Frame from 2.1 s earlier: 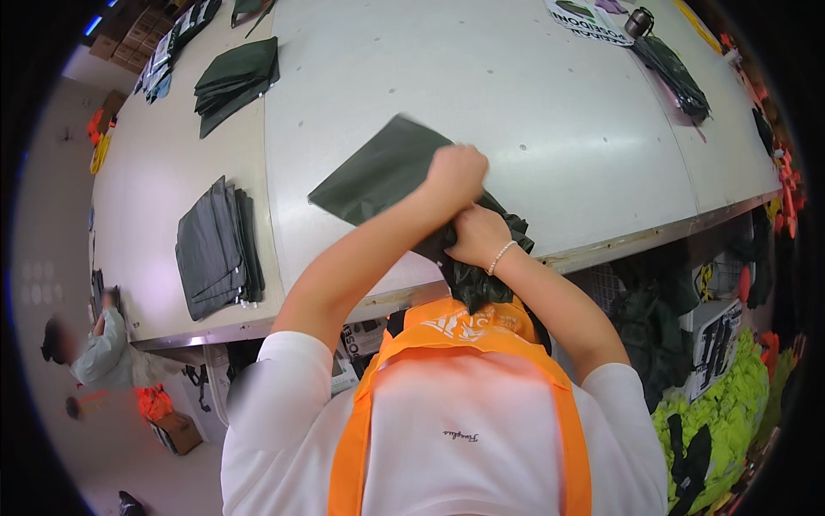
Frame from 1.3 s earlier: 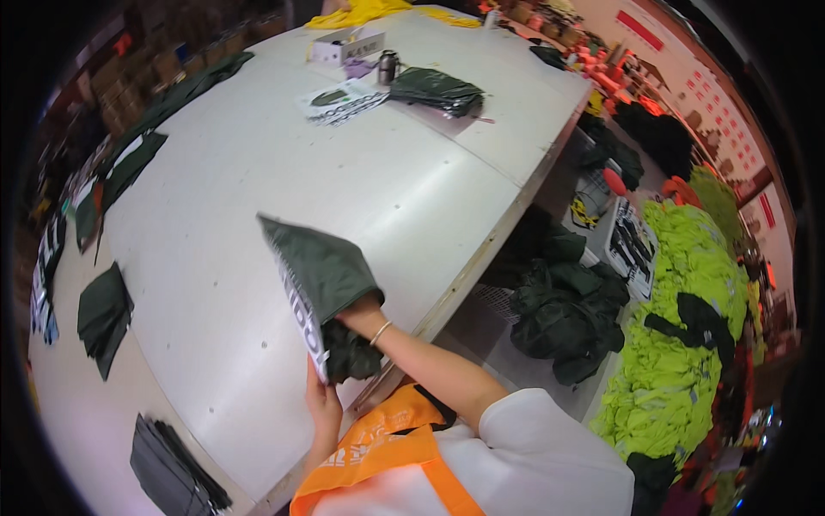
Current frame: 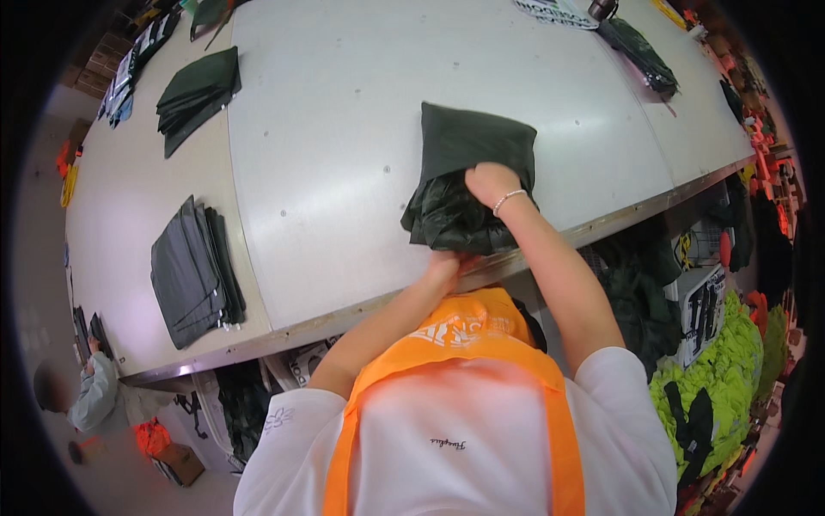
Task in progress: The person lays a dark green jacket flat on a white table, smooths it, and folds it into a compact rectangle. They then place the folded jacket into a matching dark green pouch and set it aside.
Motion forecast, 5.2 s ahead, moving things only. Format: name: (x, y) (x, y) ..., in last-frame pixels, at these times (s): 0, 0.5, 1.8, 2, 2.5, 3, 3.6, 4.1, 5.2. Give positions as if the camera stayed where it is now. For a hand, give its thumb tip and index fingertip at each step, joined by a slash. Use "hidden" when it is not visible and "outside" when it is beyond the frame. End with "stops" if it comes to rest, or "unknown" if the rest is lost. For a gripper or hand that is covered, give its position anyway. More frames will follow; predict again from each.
dark green pouch: (477, 152) (478, 146) (504, 127) (515, 133) (537, 118) (512, 134) (519, 146) (518, 143) (534, 157)
folded dark green jacket: (454, 213) (455, 192) (517, 160) (531, 171) (564, 147) hidden hidden hidden hidden
left hand: (466, 235)/(471, 225) (465, 219)/(468, 209) (515, 182)/(544, 165) (524, 195)/(549, 167) (552, 166)/(572, 127) (546, 184)/(561, 171) (542, 187)/(556, 174) (539, 177)/(552, 163) (541, 232)/(540, 222)
right hand: (467, 165)/(470, 162) (461, 201)/(463, 188) (518, 204)/(512, 204) (525, 206)/(518, 205) (567, 189)/(565, 181) (573, 197)/(579, 191) (525, 233)/(523, 228) (519, 229)/(518, 228) (550, 241)/(549, 240)

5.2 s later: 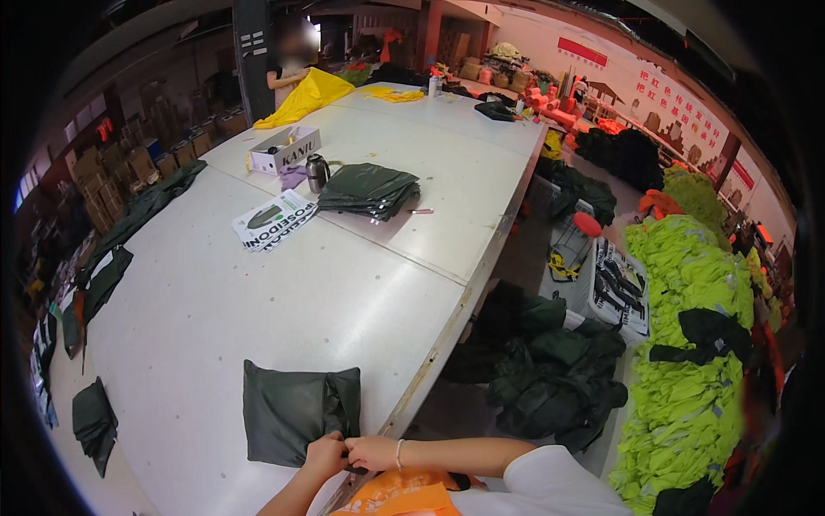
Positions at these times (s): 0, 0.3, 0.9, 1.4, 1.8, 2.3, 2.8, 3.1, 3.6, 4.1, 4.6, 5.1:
dark green pouch: (299, 413) (281, 454) (283, 451) (284, 465) (290, 464) (289, 460) (302, 459) (302, 457) (300, 459) (307, 456) (304, 452) (293, 451)
left hand: (351, 460)/(346, 453) (348, 474)/(337, 472) (342, 464)/(337, 454) (308, 436)/(287, 413) (323, 435)/(307, 418) (301, 442)/(297, 432) (276, 403)/(278, 407) (278, 399)/(281, 404) (271, 399)/(275, 402) (270, 398)/(276, 401) (275, 396)/(278, 403) (278, 397)/(272, 407)
right hand: (356, 467)/(357, 464) (356, 479)/(358, 478) (347, 466)/(347, 464) (327, 435)/(319, 419) (311, 424)/(308, 419) (298, 426)/(296, 425) (282, 401)/(282, 400) (293, 400)/(293, 389) (289, 413)/(288, 412) (277, 395)/(276, 392) (283, 400)/(285, 400) (327, 436)/(321, 435)

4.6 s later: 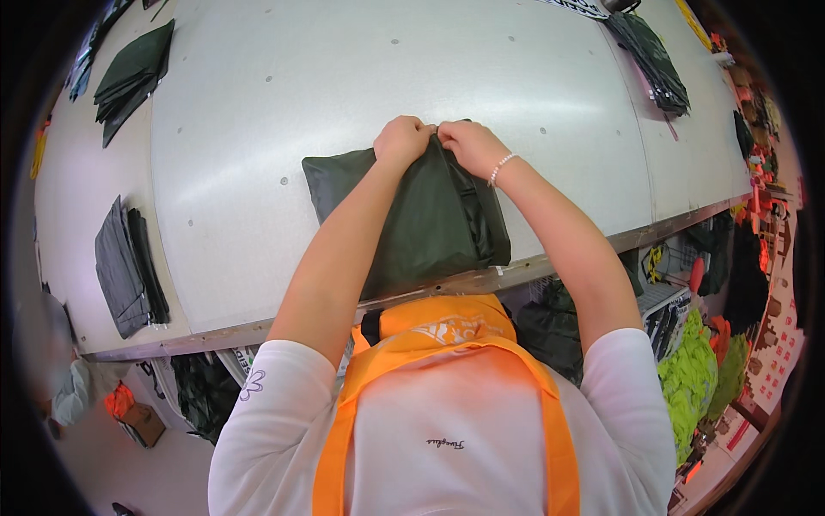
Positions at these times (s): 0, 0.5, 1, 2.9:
left hand: (431, 128)/(421, 136) (438, 134)/(413, 135) (443, 171)/(414, 148) (454, 157)/(419, 137)
right hand: (445, 143)/(446, 144) (472, 229)/(467, 222) (458, 219)/(459, 213) (490, 267)/(487, 253)

